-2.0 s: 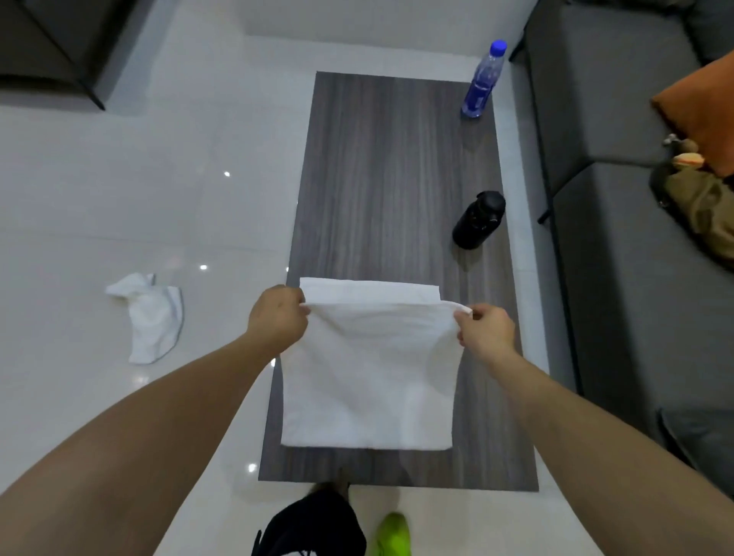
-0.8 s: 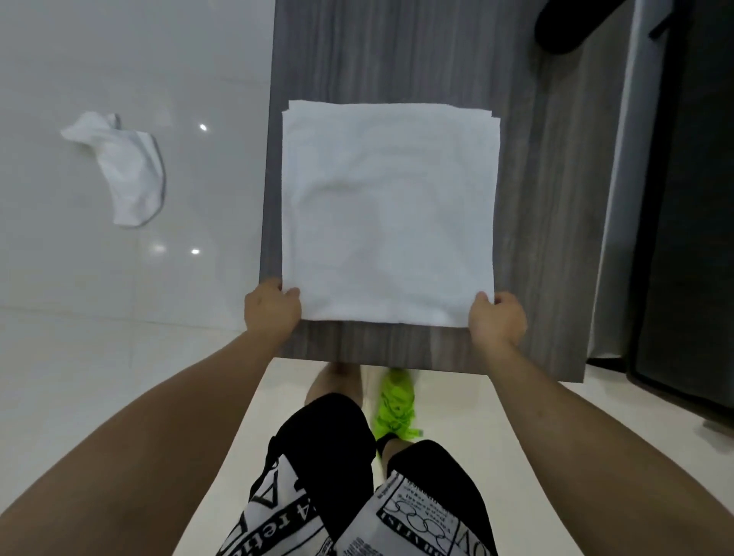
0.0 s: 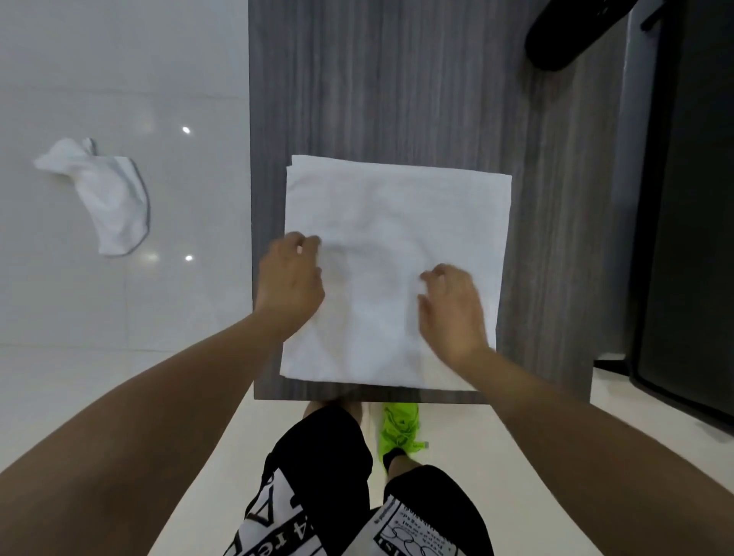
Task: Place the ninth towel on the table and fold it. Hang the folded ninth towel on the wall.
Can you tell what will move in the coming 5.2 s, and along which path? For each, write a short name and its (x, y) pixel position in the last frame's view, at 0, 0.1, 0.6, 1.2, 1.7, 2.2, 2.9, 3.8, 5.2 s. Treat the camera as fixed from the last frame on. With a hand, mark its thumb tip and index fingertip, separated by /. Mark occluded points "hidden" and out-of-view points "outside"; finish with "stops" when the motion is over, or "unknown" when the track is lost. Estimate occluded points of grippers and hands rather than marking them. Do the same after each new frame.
white towel: (392, 273) (395, 271) (399, 310) (378, 525) hidden hidden hidden outside outside
left hand: (314, 269)/(312, 243) (339, 303)/(342, 283) (357, 405)/(362, 385) (289, 545)/(283, 523) unknown
right hand: (426, 296)/(428, 275) (383, 354)/(391, 325) (401, 408)/(390, 390) (448, 509)/(426, 485) unknown

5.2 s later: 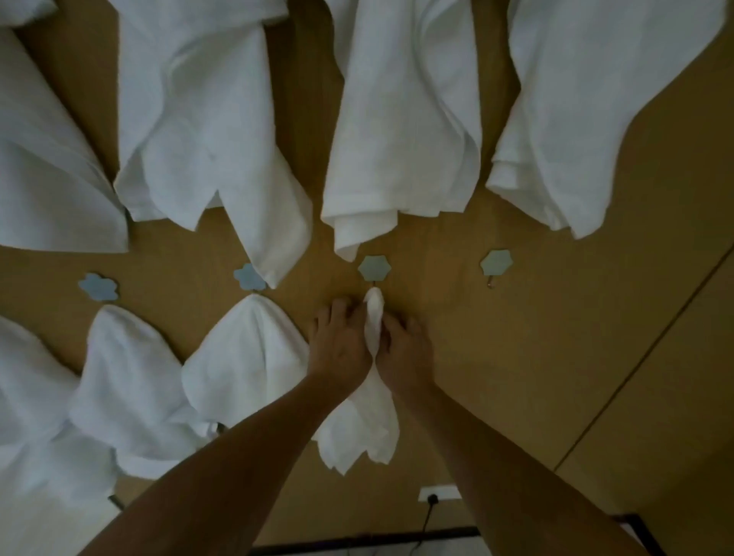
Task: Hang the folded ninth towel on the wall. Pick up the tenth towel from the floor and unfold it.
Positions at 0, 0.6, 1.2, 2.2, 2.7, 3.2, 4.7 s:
white towel: (362, 407) (333, 374) hidden hidden hidden hidden hidden
left hand: (365, 328)/(359, 306) (384, 419)/(400, 391) unknown
right hand: (379, 323)/(377, 319) (423, 484)/(453, 441) unknown

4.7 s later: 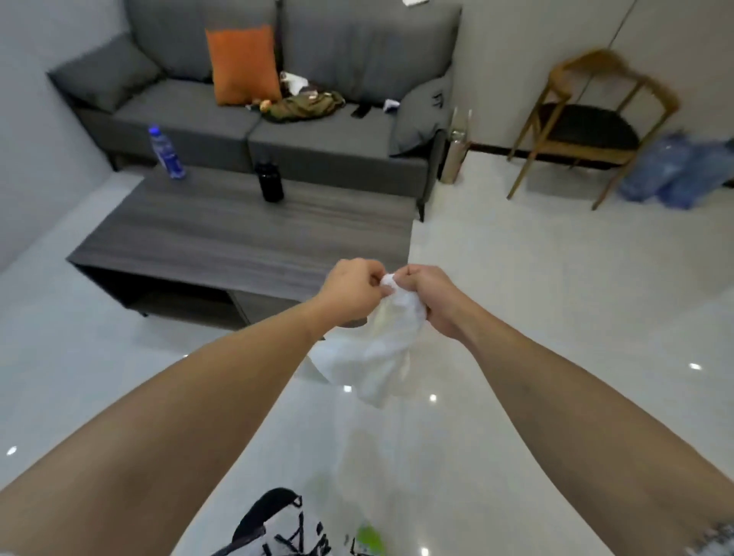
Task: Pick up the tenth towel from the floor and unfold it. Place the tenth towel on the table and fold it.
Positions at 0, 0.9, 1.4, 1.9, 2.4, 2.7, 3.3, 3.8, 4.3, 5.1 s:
white towel: (373, 344) (449, 160) (497, 111) (422, 99) (287, 78) (206, 40) (304, 114) (374, 188) (376, 214) (351, 248)
left hand: (390, 284)/(381, 288) (461, 75)/(468, 77) (527, 30)/(522, 35) outside outside outside (309, 91)/(311, 90) (402, 212)/(403, 216) (349, 227)/(356, 227) (396, 259)/(384, 264)
right hand: (393, 282)/(393, 286) (498, 111)/(506, 108) (522, 20)/(531, 23) outside outside outside (351, 69)/(354, 73) (408, 156)/(412, 153) (365, 166)/(368, 165) (404, 239)/(384, 242)

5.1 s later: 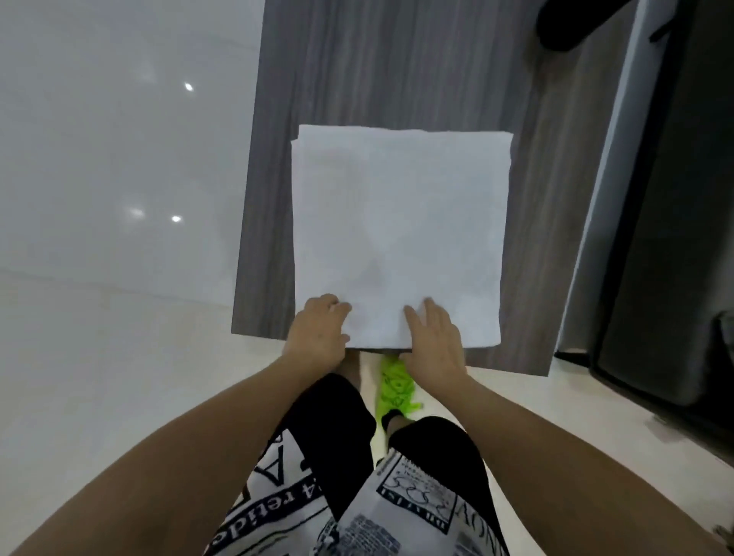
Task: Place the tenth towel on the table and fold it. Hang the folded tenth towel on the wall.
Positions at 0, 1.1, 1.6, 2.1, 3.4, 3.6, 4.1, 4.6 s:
white towel: (399, 237) outside hidden hidden hidden hidden outside outside

